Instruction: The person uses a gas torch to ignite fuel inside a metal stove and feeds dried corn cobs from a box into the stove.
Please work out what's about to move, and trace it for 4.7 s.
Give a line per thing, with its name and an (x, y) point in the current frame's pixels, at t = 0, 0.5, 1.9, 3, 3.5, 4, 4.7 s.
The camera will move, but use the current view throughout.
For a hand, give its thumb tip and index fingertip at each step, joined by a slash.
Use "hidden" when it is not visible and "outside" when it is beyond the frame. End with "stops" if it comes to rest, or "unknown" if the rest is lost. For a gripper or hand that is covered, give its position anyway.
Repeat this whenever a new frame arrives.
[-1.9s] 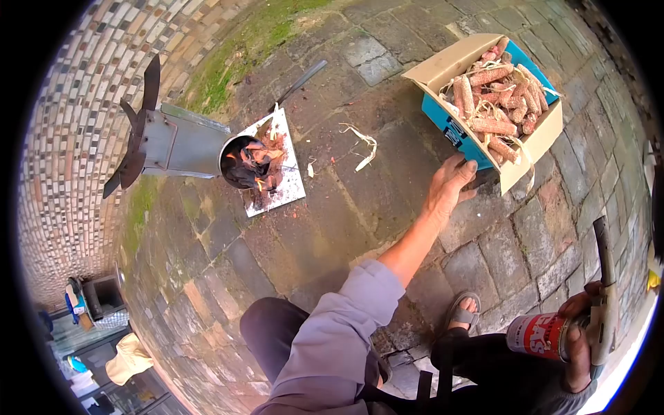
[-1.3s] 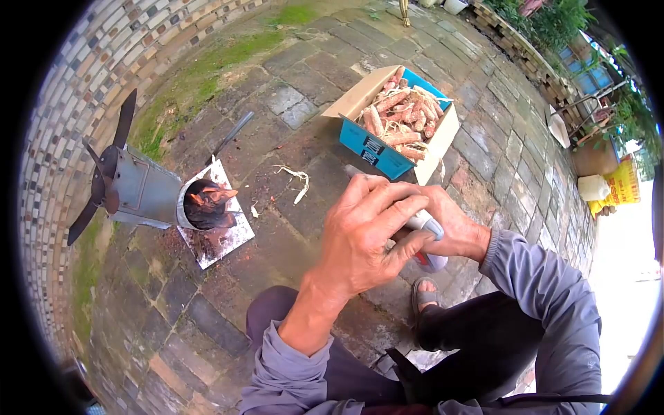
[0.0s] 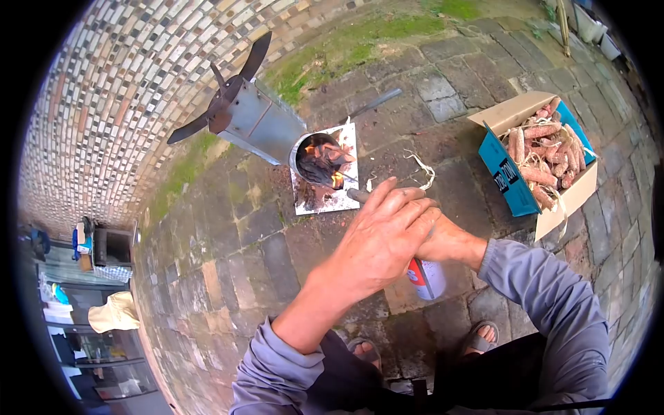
gas torch with red and white canister: (417, 265) (411, 256) (401, 202) (395, 201) (395, 198) (392, 200) (387, 199)
left hand: (410, 239)/(434, 211) (398, 242)/(427, 211) (423, 281)/(437, 254) (415, 291)/(434, 268) (420, 295)/(439, 276) stops
right hand: (391, 249)/(382, 227) (381, 236)/(377, 219) (388, 221)/(384, 205) (380, 222)/(379, 203) (382, 217)/(379, 197) (381, 218)/(373, 194) (374, 218)/(367, 195)

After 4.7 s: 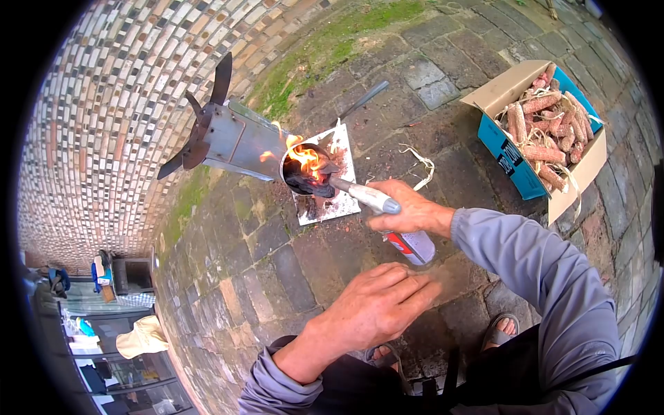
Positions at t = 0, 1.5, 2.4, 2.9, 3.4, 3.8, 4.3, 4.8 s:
gas torch with red and white canister: (380, 203) (375, 200) (374, 200) (374, 200) (370, 202) (368, 199) (365, 197) (358, 208)
left hand: (421, 306)/(433, 286) (414, 307)/(423, 286) (411, 309)/(424, 289) stops
right hand: (368, 226)/(360, 201) (366, 223)/(356, 198) (364, 223)/(357, 200) (364, 222)/(354, 197) (359, 225)/(352, 197) (359, 222)/(353, 196) (357, 218)/(349, 194) (353, 227)/(344, 204)

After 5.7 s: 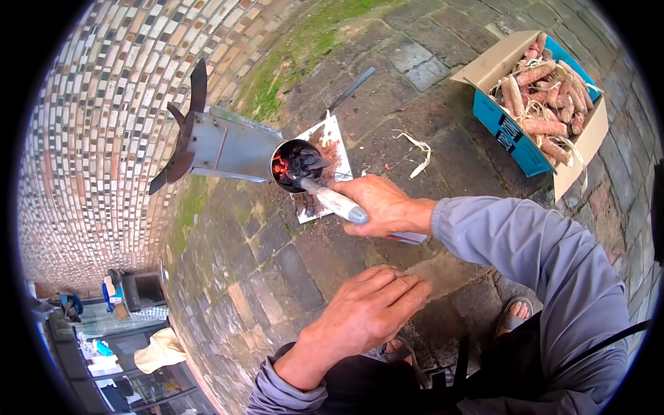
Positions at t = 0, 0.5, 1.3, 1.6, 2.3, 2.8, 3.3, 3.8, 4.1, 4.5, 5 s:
gas torch with red and white canister: (345, 207) (345, 205) (349, 201) (350, 200) (349, 198) (351, 198) (351, 196) (345, 195) (345, 194) (342, 191) (340, 187)
right hand: (347, 224)/(337, 202) (348, 223)/(343, 204) (351, 219)/(343, 197) (352, 217)/(344, 198) (353, 216)/(346, 197) (352, 217)/(346, 195) (353, 219)/(347, 194) (349, 217)/(344, 194) (349, 217)/(343, 194) (346, 211)/(344, 194) (344, 206)/(340, 190)

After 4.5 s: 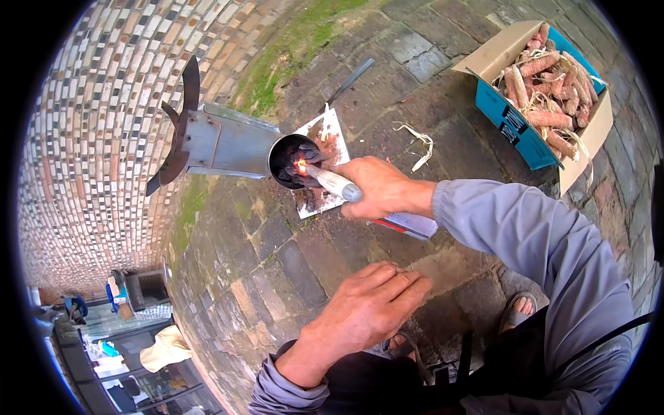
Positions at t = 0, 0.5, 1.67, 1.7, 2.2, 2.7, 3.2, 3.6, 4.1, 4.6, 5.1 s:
gas torch with red and white canister: (341, 187) (339, 183) (338, 184) (339, 184) (341, 183) (345, 184) (359, 189) (360, 194) (366, 199) (361, 199) (358, 198)
left hand: (415, 304)/(426, 280) (416, 303)/(427, 280) (419, 301)/(429, 279) (419, 301)/(429, 279) (421, 300)/(429, 278) (362, 235)/(353, 213) (381, 239)/(379, 221) (410, 257)/(411, 239) (433, 269)/(438, 250) (430, 268)/(437, 250) (426, 271)/(432, 253)
right hand: (346, 208)/(344, 190) (344, 203)/(339, 185) (346, 203)/(341, 186) (346, 203)/(341, 186) (349, 203)/(342, 186) (349, 204)/(343, 185) (363, 210)/(355, 187) (370, 211)/(355, 192) (377, 216)/(362, 197) (369, 218)/(361, 195) (369, 216)/(358, 197)

